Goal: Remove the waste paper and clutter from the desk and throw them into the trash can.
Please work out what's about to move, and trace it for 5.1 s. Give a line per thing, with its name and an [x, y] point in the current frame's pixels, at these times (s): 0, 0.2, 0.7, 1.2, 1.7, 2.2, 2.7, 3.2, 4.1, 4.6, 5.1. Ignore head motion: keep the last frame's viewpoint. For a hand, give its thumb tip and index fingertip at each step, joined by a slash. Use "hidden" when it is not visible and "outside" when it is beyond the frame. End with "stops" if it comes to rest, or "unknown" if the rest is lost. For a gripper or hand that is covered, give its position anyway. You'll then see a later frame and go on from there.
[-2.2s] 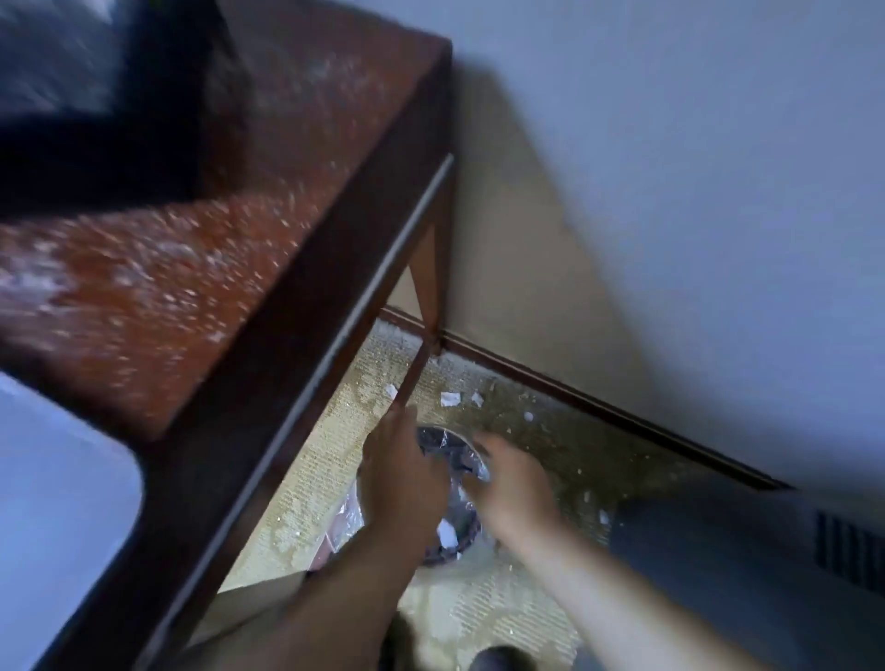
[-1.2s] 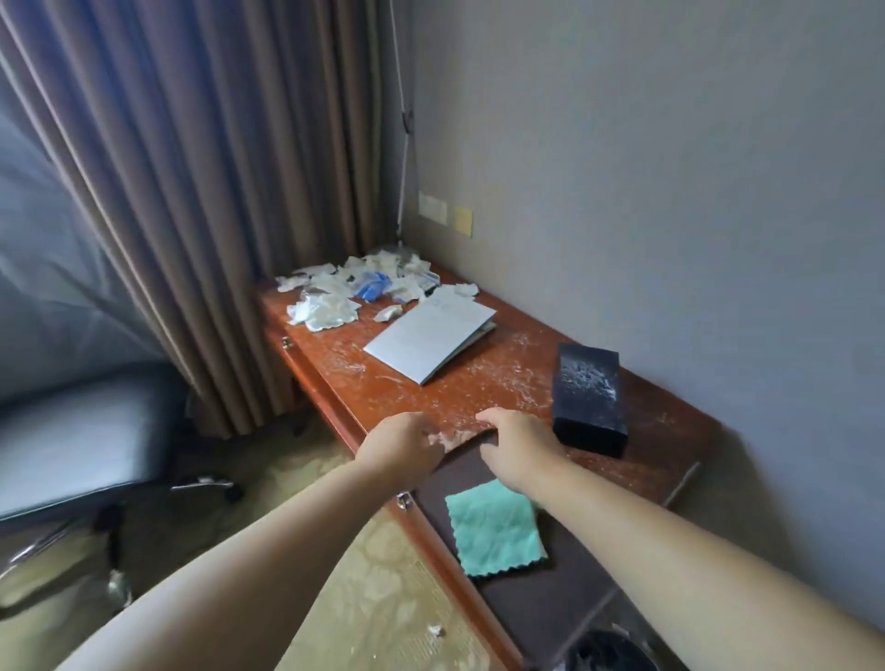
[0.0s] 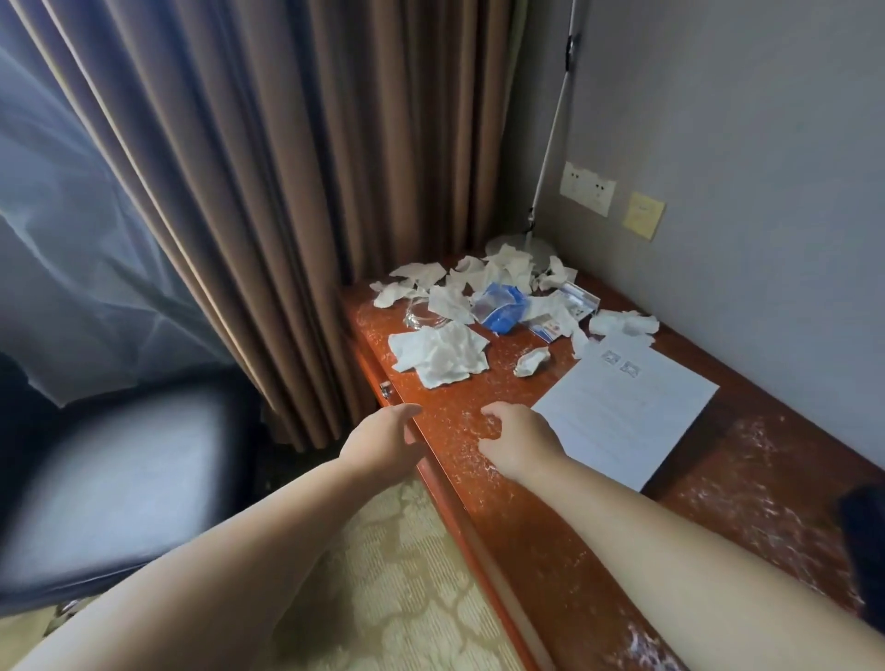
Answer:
large crumpled white tissue: [440, 353] [440, 353] [440, 353] [433, 350] [445, 306] [438, 312] [465, 297] [527, 426] outside outside outside
torn white tissue: [409, 281] [409, 281] [409, 281] [409, 281] [417, 269] [424, 287] [443, 252] [510, 362] outside outside outside
left hand: [420, 436]/[419, 395] [389, 386]/[393, 353] [379, 337]/[390, 321] [387, 313]/[397, 301] [398, 289]/[420, 260] [412, 282]/[423, 282] [448, 242]/[436, 234] [511, 338]/[517, 346] outside outside outside
right hand: [479, 432]/[481, 397] [445, 393]/[456, 365] [433, 336]/[437, 358] [425, 355]/[444, 338] [455, 298]/[464, 290] [442, 297]/[451, 295] [464, 278]/[472, 280] [522, 407]/[554, 404] outside unknown

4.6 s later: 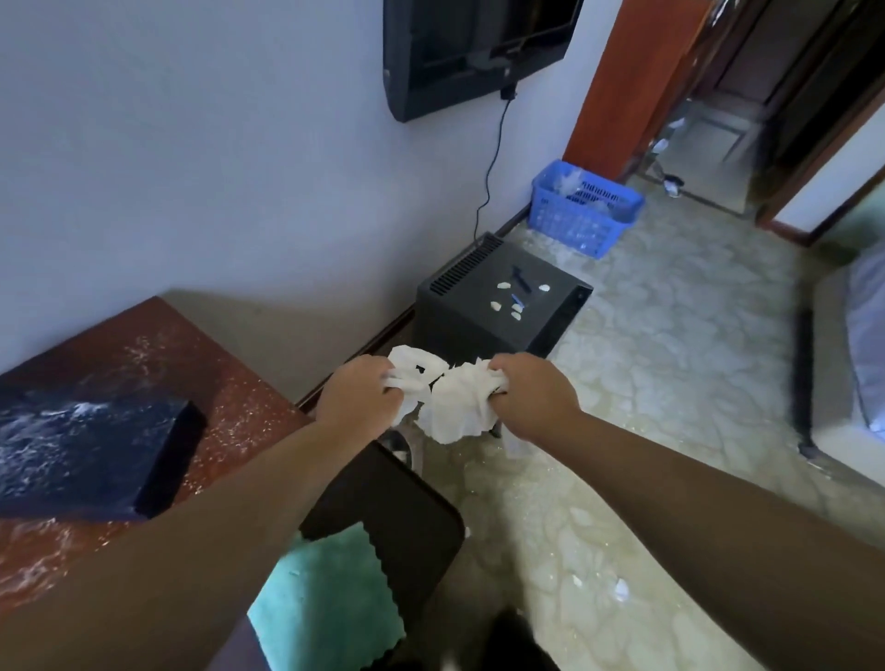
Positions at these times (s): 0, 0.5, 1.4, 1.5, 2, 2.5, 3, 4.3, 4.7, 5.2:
large crumpled white tissue: [459, 401] [436, 338] [370, 461] [372, 460] [372, 457] [372, 457] [372, 457] hidden hidden hidden
torn white tissue: [412, 374] [410, 310] [350, 469] [352, 464] [365, 403] hidden hidden hidden hidden hidden
left hand: [380, 387]/[381, 391] [404, 325]/[405, 327] [374, 465]/[361, 465] [379, 458]/[363, 457] [366, 403]/[345, 405] [334, 396]/[305, 391] outside unknown
right hand: [494, 386]/[485, 375] [463, 303]/[444, 297] [385, 456]/[365, 437] [390, 446]/[369, 434] [388, 385]/[373, 380] [368, 342]/[323, 326] [336, 598]/[252, 577] unknown

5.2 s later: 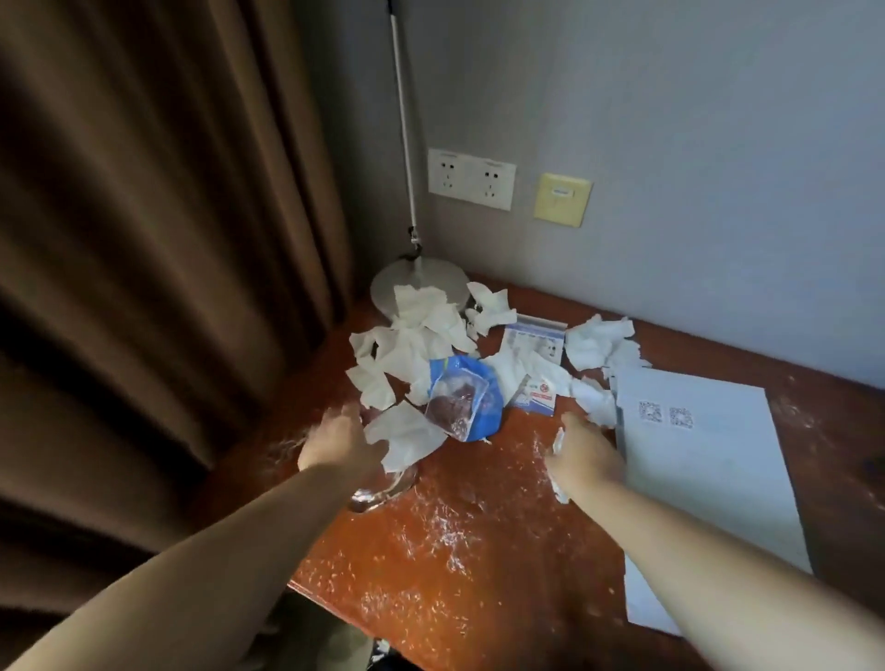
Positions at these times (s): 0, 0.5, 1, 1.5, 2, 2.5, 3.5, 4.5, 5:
blue and clear plastic wrapper: [463, 398] [463, 398] [447, 397] [432, 387] [524, 344] outside hidden outside outside
bunch of white tissue pieces: [404, 432] [395, 406] [391, 404] [411, 396] [471, 341] outside hidden outside outside
small white tissue wad: [559, 457] [545, 464] [523, 422] [516, 431] [513, 439] stops
left hand: [381, 435]/[355, 398] [380, 396]/[383, 388] [382, 407]/[397, 329] [405, 381]/[403, 384] [469, 335]/[462, 334] outside unknown
right hand: [547, 445]/[563, 415] [535, 450]/[535, 456] [421, 412]/[471, 349] [442, 386]/[443, 378] [536, 352]/[535, 357] outside unknown

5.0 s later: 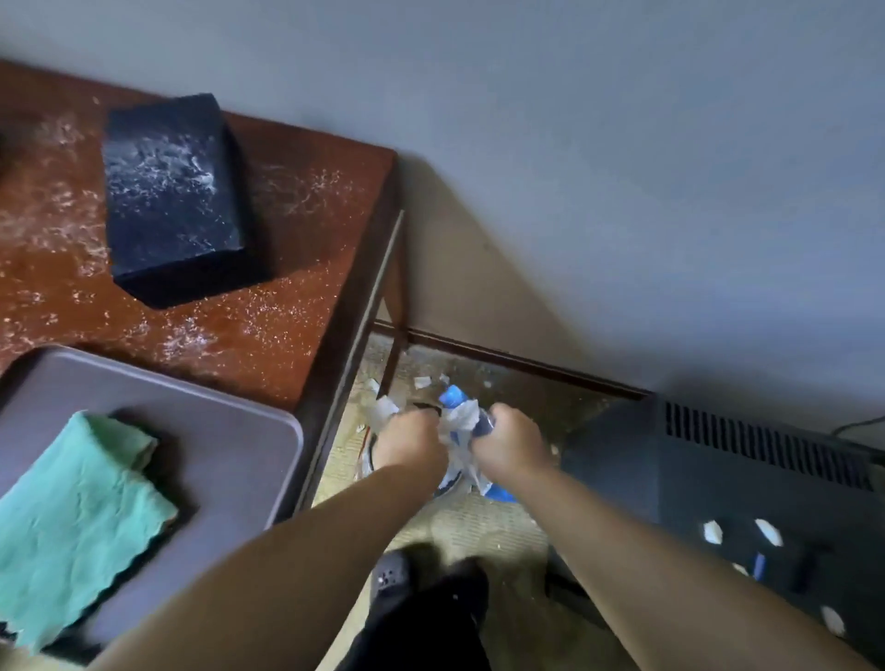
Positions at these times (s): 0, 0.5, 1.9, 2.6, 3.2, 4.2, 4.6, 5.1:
blue and clear plastic wrapper: [470, 418] [439, 437] [428, 526] hidden hidden hidden hidden hidden
bunch of white tissue pieces: [454, 429] [410, 434] [382, 529] hidden hidden hidden hidden hidden
left hand: [427, 434]/[434, 428] [438, 464]/[424, 441] [315, 334]/[315, 287] outside outside outside outside outside
right hand: [478, 422]/[492, 433] [430, 460]/[435, 431] [362, 336]/[351, 279] outside outside outside outside outside

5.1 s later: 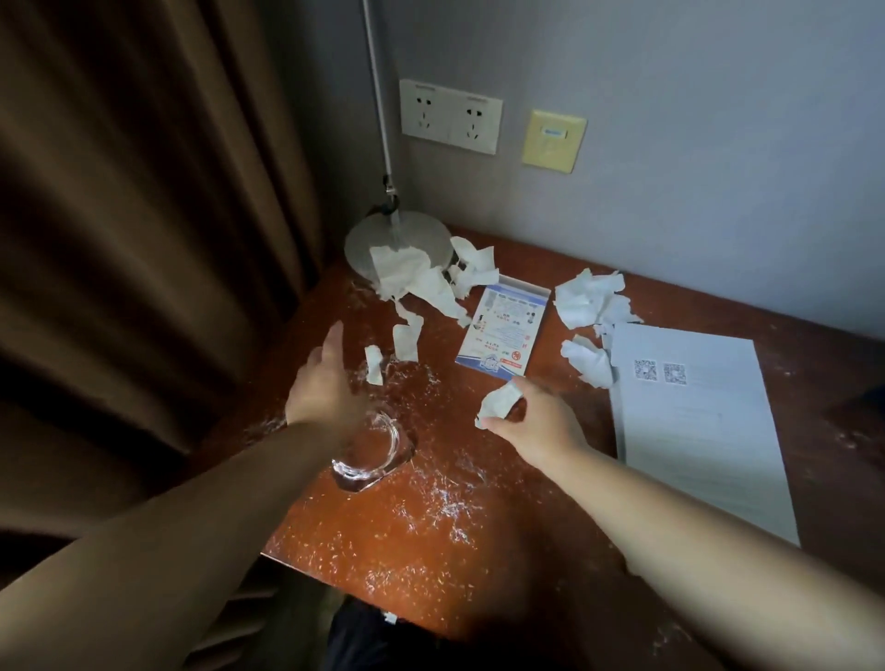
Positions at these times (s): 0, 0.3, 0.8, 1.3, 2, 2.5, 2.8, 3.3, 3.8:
small white tissue wad: [498, 403] [496, 418] [499, 413] [552, 379] [521, 336] [440, 379] [457, 362] [508, 373] [772, 554]
wide crumpled white tissue: [412, 278] [412, 278] [412, 278] [425, 287] [413, 318] [395, 331] [397, 329] [448, 291] [688, 432]
narrow white tissue scrap: [407, 336] [407, 336] [413, 354] hidden hidden [388, 361] [365, 366] [387, 326] [577, 464]
left hand: [366, 395]/[333, 317] [374, 367]/[390, 305] [411, 356]/[417, 356] [420, 297]/[417, 294] [412, 331]/[413, 303] [396, 339]/[400, 323] [395, 334]/[391, 329] [433, 296]/[427, 282] [666, 436]/[670, 423]
right hand: [479, 412]/[513, 369] [486, 401]/[496, 385] [490, 398]/[493, 386] [549, 357]/[552, 358] [515, 323]/[533, 304] [442, 337]/[444, 334] [460, 320]/[464, 319] [515, 337]/[516, 329] [839, 538]/[827, 513]

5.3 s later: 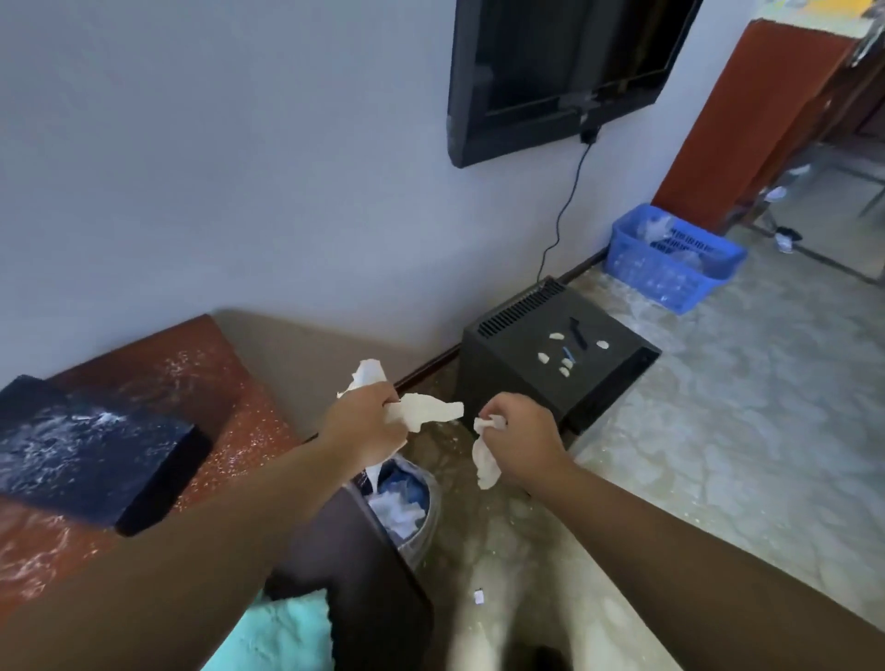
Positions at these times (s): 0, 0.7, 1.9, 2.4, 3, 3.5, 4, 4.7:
small white tissue wad: [485, 454] [432, 419] hidden hidden hidden hidden hidden hidden
wide crumpled white tissue: [405, 407] [394, 429] [407, 488] [407, 488] hidden hidden hidden hidden
left hand: [394, 416]/[399, 406] [412, 435]/[407, 432] [377, 418]/[360, 413] outside unknown
right hand: [488, 422]/[480, 415] [423, 413]/[418, 407] [390, 415]/[378, 407] [314, 533]/[273, 531] unknown

